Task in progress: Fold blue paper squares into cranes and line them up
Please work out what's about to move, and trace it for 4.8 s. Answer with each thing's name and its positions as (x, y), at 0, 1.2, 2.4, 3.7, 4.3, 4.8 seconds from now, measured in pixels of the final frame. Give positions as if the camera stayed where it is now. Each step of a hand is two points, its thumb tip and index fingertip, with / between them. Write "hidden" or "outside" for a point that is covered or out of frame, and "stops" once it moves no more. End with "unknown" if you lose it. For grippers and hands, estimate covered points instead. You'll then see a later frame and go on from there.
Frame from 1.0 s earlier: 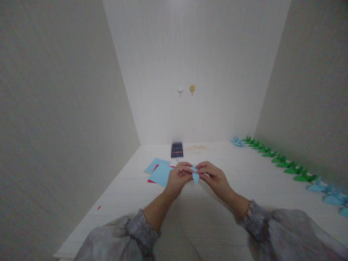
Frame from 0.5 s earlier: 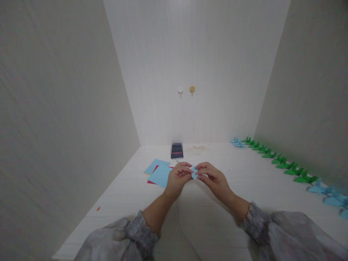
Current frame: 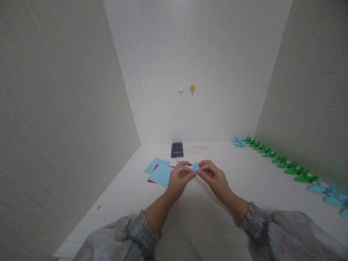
light blue paper crane: (196, 168) (195, 170) (193, 178) (192, 173) (193, 171) (192, 170)
left hand: (195, 173)/(195, 174) (195, 172)/(190, 169) (192, 169)/(184, 164) (193, 170)/(189, 173) (197, 174)/(193, 171) (196, 174)/(189, 167)
right hand: (199, 172)/(199, 174) (197, 173)/(199, 170) (194, 181)/(196, 183) (198, 174)/(197, 177) (197, 174)/(197, 178) (197, 173)/(196, 173)

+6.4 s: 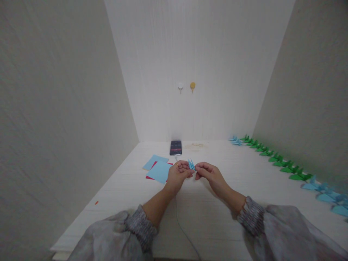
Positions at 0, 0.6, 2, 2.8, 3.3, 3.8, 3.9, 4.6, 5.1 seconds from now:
left hand: (194, 171)/(189, 165) (193, 170)/(190, 168) (194, 172)/(189, 165) (194, 173)/(191, 169) (192, 172)/(191, 170) (194, 175)/(193, 172) (193, 174)/(192, 172) (194, 173)/(188, 168) (193, 173)/(185, 166)

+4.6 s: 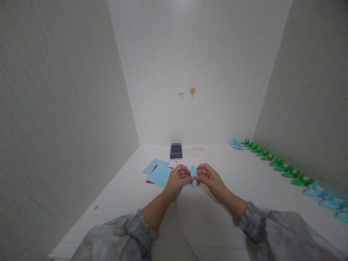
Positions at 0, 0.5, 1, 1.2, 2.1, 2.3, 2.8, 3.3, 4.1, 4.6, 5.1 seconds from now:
left hand: (195, 178)/(189, 173) (194, 178)/(186, 170) (194, 176)/(185, 169) (193, 176)/(184, 168) (193, 175)/(185, 167) (193, 175)/(185, 169) (194, 175)/(189, 172) (196, 174)/(195, 176) (194, 174)/(190, 168) (195, 177)/(191, 170) (195, 179)/(192, 171)
right hand: (196, 177)/(198, 170) (197, 178)/(198, 168) (196, 177)/(196, 178) (195, 177)/(196, 178) (197, 176)/(197, 181) (196, 176)/(198, 180) (195, 175)/(198, 179) (193, 178)/(198, 180) (196, 174)/(198, 169) stops

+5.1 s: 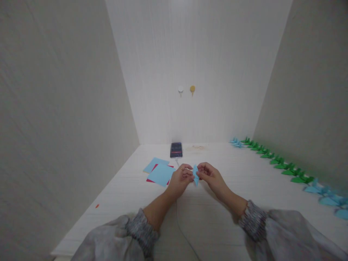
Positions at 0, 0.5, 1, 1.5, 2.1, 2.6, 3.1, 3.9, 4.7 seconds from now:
left hand: (195, 177)/(192, 170) (196, 176)/(193, 170) (196, 177)/(194, 174) (193, 175)/(192, 173) (193, 176)/(191, 173) (194, 176)/(192, 174) (194, 176)/(189, 171) stops
right hand: (197, 173)/(198, 169) (196, 174)/(197, 169) (195, 177)/(196, 176) (197, 176)/(195, 174) (197, 175)/(195, 174) (197, 175)/(195, 174) (196, 177)/(197, 173) (197, 173)/(195, 173) (197, 173)/(199, 177)

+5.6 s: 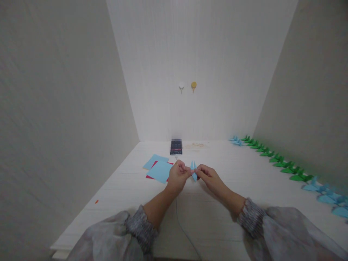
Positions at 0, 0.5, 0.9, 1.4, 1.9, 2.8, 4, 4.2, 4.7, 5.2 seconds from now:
left hand: (195, 171)/(185, 169) (194, 170)/(183, 166) (195, 171)/(186, 163) (197, 172)/(189, 165) (197, 173)/(187, 166) (198, 177)/(186, 168) (195, 173)/(186, 166) (195, 173)/(186, 165) (193, 169)/(194, 175) (193, 176)/(189, 181)
right hand: (196, 170)/(197, 177) (195, 171)/(197, 174) (197, 170)/(196, 169) (197, 170)/(195, 172) (197, 169)/(195, 172) (202, 162)/(200, 167) (194, 168)/(194, 169) (195, 169)/(195, 172) (196, 169)/(196, 172) (194, 169)/(194, 182)

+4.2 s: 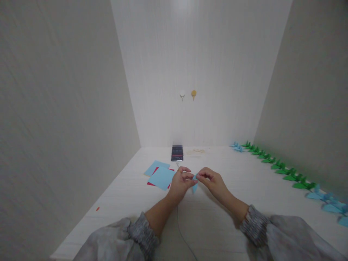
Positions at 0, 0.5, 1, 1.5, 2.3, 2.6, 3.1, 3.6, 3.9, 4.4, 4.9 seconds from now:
light blue paper crane: (195, 183) (195, 177) (197, 182) (196, 182) (196, 180) (197, 182) (196, 181) (196, 180) (195, 179) (193, 173) (191, 173)
left hand: (198, 180)/(189, 171) (196, 176)/(197, 182) (196, 183)/(192, 189) (195, 181)/(191, 186) (192, 178)/(192, 185) (191, 179)/(190, 185) (191, 179)/(190, 185) (190, 178)/(187, 185) (190, 178)/(187, 184) (191, 173)/(190, 180) (188, 173)/(187, 180)
right hand: (198, 176)/(198, 179) (199, 176)/(199, 179) (197, 176)/(197, 189) (197, 179)/(198, 188) (200, 177)/(202, 187) (202, 179)/(204, 189) (204, 179)/(206, 188) (204, 176)/(212, 192) (207, 170)/(212, 190) (200, 176)/(194, 168) (200, 177)/(198, 167)

